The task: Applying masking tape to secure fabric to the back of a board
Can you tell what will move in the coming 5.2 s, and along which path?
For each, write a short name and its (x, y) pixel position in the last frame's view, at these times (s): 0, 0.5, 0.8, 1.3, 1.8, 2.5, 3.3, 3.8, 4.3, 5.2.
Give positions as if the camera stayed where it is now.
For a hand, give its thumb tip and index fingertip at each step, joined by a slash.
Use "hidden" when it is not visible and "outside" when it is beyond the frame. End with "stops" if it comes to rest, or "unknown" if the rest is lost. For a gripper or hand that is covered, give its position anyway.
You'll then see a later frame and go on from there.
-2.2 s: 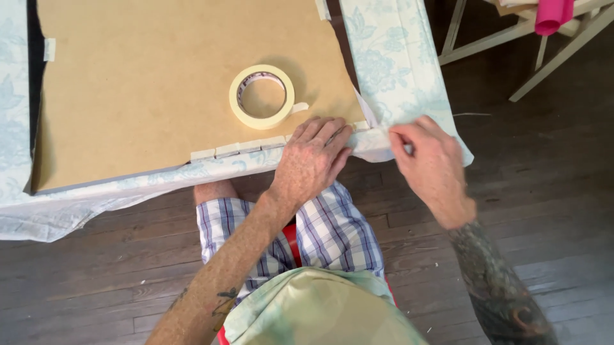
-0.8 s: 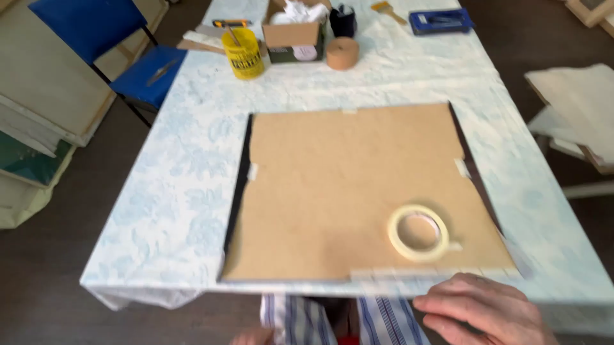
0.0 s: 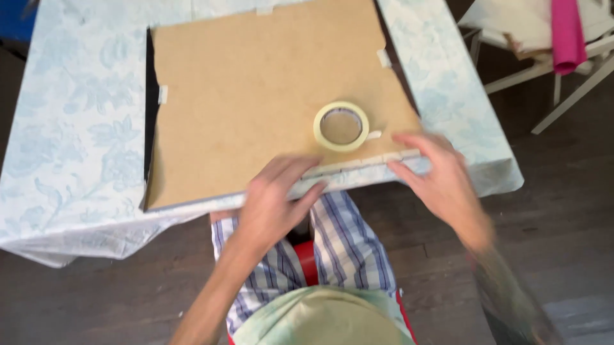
roll of cream masking tape: (341, 127) (321, 122) (282, 124) (273, 127) (263, 131) (251, 126) stops
short strip of masking tape: hidden hidden (316, 141) (309, 142) (301, 143) (291, 145) (275, 191) (284, 198) (282, 196) (262, 193)
left hand: (324, 179)/(321, 160) (339, 149)/(346, 134) (304, 145)/(314, 132) (303, 144)/(304, 141) (295, 146)/(294, 144) (282, 134)/(283, 131) (272, 266)/(268, 241) unknown
right hand: (393, 160)/(400, 139) (351, 141)/(351, 129) (323, 145)/(321, 133) (307, 145)/(310, 140) (299, 148)/(302, 142) (291, 149)/(292, 146) (279, 208)/(272, 189) (287, 211)/(281, 194) (284, 211)/(279, 193) (269, 196)/(263, 195)

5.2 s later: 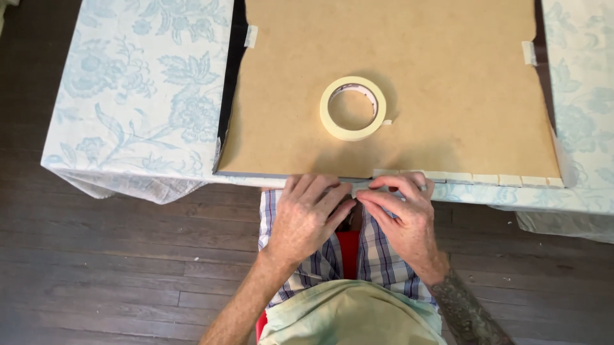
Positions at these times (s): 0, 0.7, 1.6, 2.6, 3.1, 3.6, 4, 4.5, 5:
left hand: (350, 200)/(349, 189) (346, 194)/(349, 194) (350, 192)/(350, 191) (353, 184)/(350, 185) stops
right hand: (363, 195)/(359, 193) (374, 190)/(369, 191) (374, 189)/(371, 186) (371, 185)/(368, 181) (370, 184)/(374, 176) (370, 184)/(370, 182) (370, 185)/(373, 179) (373, 183)/(377, 178) (372, 182)/(373, 182)

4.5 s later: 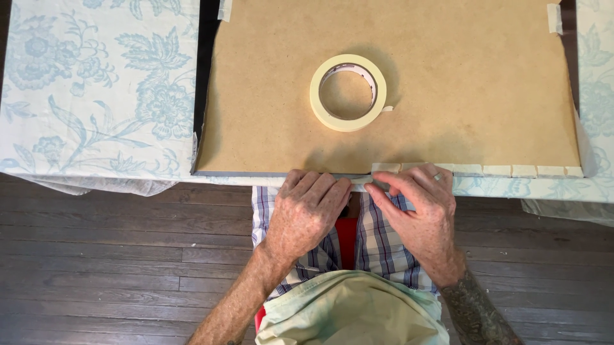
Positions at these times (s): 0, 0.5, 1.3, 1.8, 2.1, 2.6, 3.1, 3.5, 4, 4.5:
left hand: (347, 182)/(346, 185) (348, 182)/(346, 186) (348, 181)/(345, 183) (350, 179)/(347, 178) (351, 176)/(349, 169) (354, 172)/(348, 171) (352, 175)/(346, 173) (344, 174)/(342, 172) (348, 179)/(346, 170) (344, 184)/(341, 173)
right hand: (371, 181)/(376, 176) (371, 180)/(371, 180) (372, 177)/(372, 179) (371, 173)/(374, 175) (369, 172)/(374, 173) (370, 177)/(375, 164) (368, 175)/(371, 164) (371, 174)/(371, 168) (371, 190)/(367, 185) (363, 187)/(359, 184)

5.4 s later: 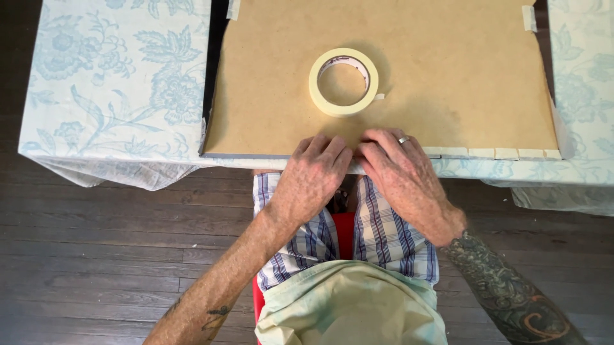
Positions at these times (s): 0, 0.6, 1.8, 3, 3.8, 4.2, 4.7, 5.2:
roll of cream masking tape: (343, 81) (343, 81) (343, 81) (343, 81) (343, 81) (343, 81) (343, 81) (353, 111)
left hand: (338, 161)/(341, 160) (334, 161)/(339, 163) (339, 148)/(336, 149) (343, 160)/(331, 143) (349, 160)/(329, 154) (336, 155)/(326, 154) (342, 158)/(327, 151) (351, 166)/(356, 139)
right hand: (362, 163)/(362, 153) (365, 161)/(362, 151) (365, 157)/(368, 150) (360, 158)/(367, 152) (362, 157)/(369, 143) (369, 150)/(370, 139) (370, 152)/(369, 138) (383, 148)/(396, 112)

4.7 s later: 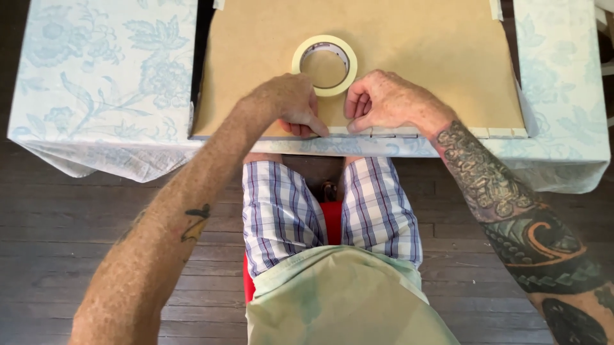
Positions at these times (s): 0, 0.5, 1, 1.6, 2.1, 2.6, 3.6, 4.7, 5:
roll of cream masking tape: (324, 65) (333, 89) (323, 66) (321, 68) (317, 55) stops
short strip of masking tape: hidden hidden (355, 93) (359, 87) (350, 92) (337, 143) (314, 139) stops
left hand: (325, 136)/(311, 131) (333, 143)/(337, 116) (341, 94)/(355, 80) (352, 89)/(354, 83) (350, 65)/(353, 67) (310, 131)/(311, 117) (307, 143)/(305, 146) (309, 140)/(308, 136) (308, 139)/(307, 137)
right hand: (351, 131)/(351, 118) (363, 125)/(375, 91) (363, 100)/(364, 82) (355, 91)/(362, 84) (352, 95)/(354, 91) (336, 152)/(333, 140) (324, 144)/(321, 141) (324, 140)/(320, 134) (323, 141)/(318, 135)

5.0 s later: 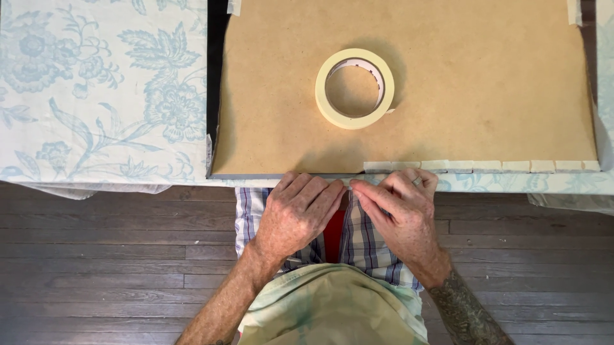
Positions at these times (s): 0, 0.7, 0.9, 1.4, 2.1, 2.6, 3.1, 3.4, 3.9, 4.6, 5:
short strip of masking tape: (347, 182) (348, 182) (349, 181) (351, 175) (354, 169) (357, 173) (352, 175) (353, 175) (354, 175) (353, 170) (351, 166)
left hand: (344, 188)/(342, 185) (342, 184)/(341, 178) (344, 182)/(343, 176) (348, 175)/(346, 170) (347, 174)/(339, 169) (344, 178)/(339, 174) (336, 174)/(337, 176) (330, 174)/(334, 178) (325, 175)/(334, 179) (327, 172)/(333, 174) (330, 157)/(328, 164)
right hand: (360, 189)/(354, 183) (360, 185)/(355, 182) (360, 184)/(355, 180) (359, 176)/(357, 170) (362, 174)/(360, 163) (361, 179)/(360, 163) (361, 177)/(365, 172) (364, 180)/(364, 173) (361, 178)/(358, 170) (361, 175)/(364, 168) (355, 174)/(367, 166)

